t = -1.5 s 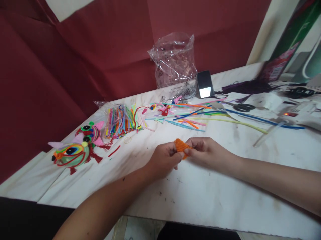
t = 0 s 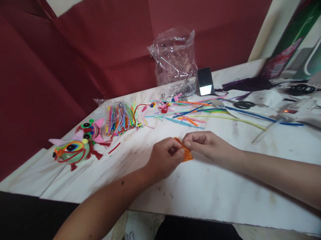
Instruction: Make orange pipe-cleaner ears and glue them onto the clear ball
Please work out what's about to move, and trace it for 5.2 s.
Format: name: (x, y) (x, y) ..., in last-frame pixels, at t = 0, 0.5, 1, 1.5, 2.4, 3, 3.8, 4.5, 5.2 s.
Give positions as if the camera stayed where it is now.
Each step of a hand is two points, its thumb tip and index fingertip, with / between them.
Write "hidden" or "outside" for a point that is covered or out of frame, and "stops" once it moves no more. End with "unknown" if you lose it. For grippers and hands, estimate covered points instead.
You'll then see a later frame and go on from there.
orange pipe-cleaner ear: (179, 142) (186, 138) (196, 142) (196, 142) (201, 145) (204, 145) (199, 143) (186, 146) (186, 146)
orange pipe-cleaner ear: (187, 155) (187, 155) (178, 142) (178, 142) (188, 144) (187, 144) (184, 143) (191, 141) (181, 135)
left hand: (181, 150)/(179, 154) (169, 136)/(171, 137) (179, 148)/(178, 135) (179, 145)/(179, 134) (182, 145)/(182, 142) (182, 144)/(180, 142) (182, 144)/(179, 144) (188, 143)/(186, 146) (185, 140)/(181, 141)
right hand: (184, 142)/(187, 149) (188, 142)/(195, 144) (201, 131)/(201, 134) (200, 129)/(198, 131) (206, 143)/(204, 141) (202, 141)/(199, 141) (196, 139)/(194, 137) (191, 134)/(191, 135) (188, 138)/(191, 143)

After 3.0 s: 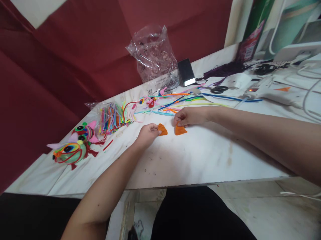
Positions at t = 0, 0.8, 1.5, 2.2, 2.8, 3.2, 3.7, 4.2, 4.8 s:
orange pipe-cleaner ear: (180, 130) (176, 129) (160, 132) stops
orange pipe-cleaner ear: (162, 130) (161, 130) (163, 126) (154, 123) stops
right hand: (178, 127)/(177, 127) (174, 126)/(173, 125) (163, 121)/(165, 123) (160, 125)/(164, 129) (160, 128)/(163, 133) (159, 126)/(163, 132) (163, 126)/(160, 129) (162, 127)/(159, 131) (160, 125)/(163, 130)

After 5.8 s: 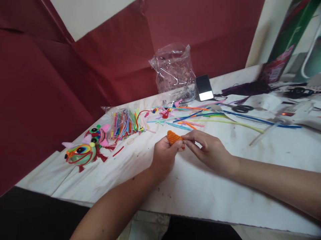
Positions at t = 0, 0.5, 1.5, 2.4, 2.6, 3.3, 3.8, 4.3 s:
left hand: (181, 142)/(180, 145) (183, 143)/(181, 146) (179, 141)/(179, 142) (180, 141)/(178, 142) (181, 141)/(179, 144) (182, 143)/(179, 140) (180, 143)/(179, 145) (175, 137)/(173, 139)
right hand: (186, 141)/(181, 142) (186, 141)/(185, 147) (183, 139)/(183, 143) (184, 141)/(179, 143) (184, 141)/(179, 144) (186, 135)/(188, 141) (185, 141)/(185, 147) (182, 138)/(182, 144)

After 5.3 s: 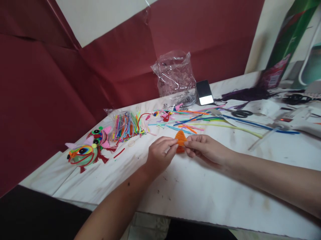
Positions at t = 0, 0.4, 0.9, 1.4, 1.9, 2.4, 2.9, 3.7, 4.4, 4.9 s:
orange pipe-cleaner ear: (180, 150) (180, 150) (180, 150) (180, 150) (191, 149) (190, 154) (186, 146) (180, 144) (171, 135) (183, 138)
orange pipe-cleaner ear: (181, 139) (180, 137) (182, 138) (191, 140) (196, 142) (192, 141) (186, 140) (180, 138) (197, 143) (197, 143)
left hand: (176, 145)/(180, 143) (175, 143)/(175, 136) (175, 143)/(178, 140) (169, 141)/(172, 142) (175, 146)/(178, 147) (185, 148)/(185, 151) (182, 143)/(180, 146) (180, 142)/(178, 143) (171, 138)/(169, 137) (178, 143)/(176, 137)
right hand: (182, 144)/(190, 150) (183, 142)/(188, 150) (186, 132)/(188, 143) (187, 140)/(201, 144) (194, 136)/(192, 138) (186, 146)/(189, 148) (183, 137)/(185, 147) (181, 147)/(191, 151) (193, 130)/(196, 134) (183, 140)/(192, 149)

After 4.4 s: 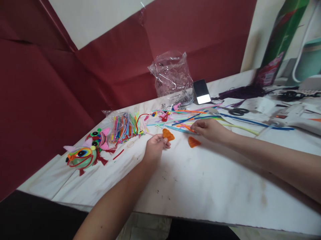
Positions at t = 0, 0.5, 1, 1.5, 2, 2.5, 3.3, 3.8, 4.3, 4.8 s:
orange pipe-cleaner ear: (169, 135) (181, 137) (180, 137) (175, 137) (175, 140) (173, 141) (169, 139) (166, 142) (171, 144) (172, 146)
orange pipe-cleaner ear: (194, 142) (194, 142) (194, 142) (194, 142) (194, 142) (194, 142) (194, 142) (193, 141) (188, 141) (187, 141)
left hand: (169, 138)/(167, 137) (176, 142)/(175, 137) (172, 140)/(173, 137) (173, 139)/(172, 143) (179, 144)/(178, 146) (180, 144)/(178, 150) (176, 141)/(174, 146) (160, 136)/(158, 136) (171, 146)/(171, 142) (171, 150)/(171, 145)
right hand: (191, 129)/(194, 133) (181, 140)/(190, 148) (181, 140)/(189, 148) (183, 143)/(185, 146) (184, 146)/(183, 148) (184, 147)/(184, 150) (189, 130)/(185, 130) (199, 138)/(196, 141) (193, 144)/(188, 141) (193, 144)/(189, 142)

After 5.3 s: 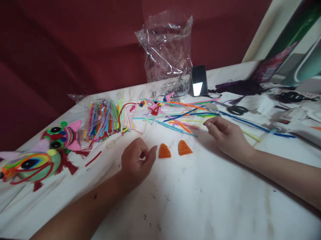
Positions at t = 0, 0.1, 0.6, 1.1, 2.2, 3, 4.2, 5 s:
orange pipe-cleaner ear: (164, 151) (164, 151) (164, 151) (157, 145) stops
orange pipe-cleaner ear: (184, 149) (184, 149) (184, 149) (173, 144) (170, 140) stops
long yellow pipe cleaner: (232, 126) (232, 126) (232, 126) (232, 126) (214, 114) (170, 124) (154, 148) (154, 147)
left hand: (153, 150)/(146, 161) (161, 165)/(148, 179) (167, 166)/(164, 170) (176, 182)/(171, 149) (163, 158)/(155, 170) (167, 162)/(168, 154) (148, 141)/(147, 141) (136, 135)/(134, 139)
right hand: (205, 123)/(207, 129) (207, 121)/(210, 129) (219, 139)/(218, 144) (177, 169)/(174, 149) (214, 125)/(216, 118) (198, 137)/(197, 142) (183, 155)/(182, 160) (189, 153)/(190, 159)

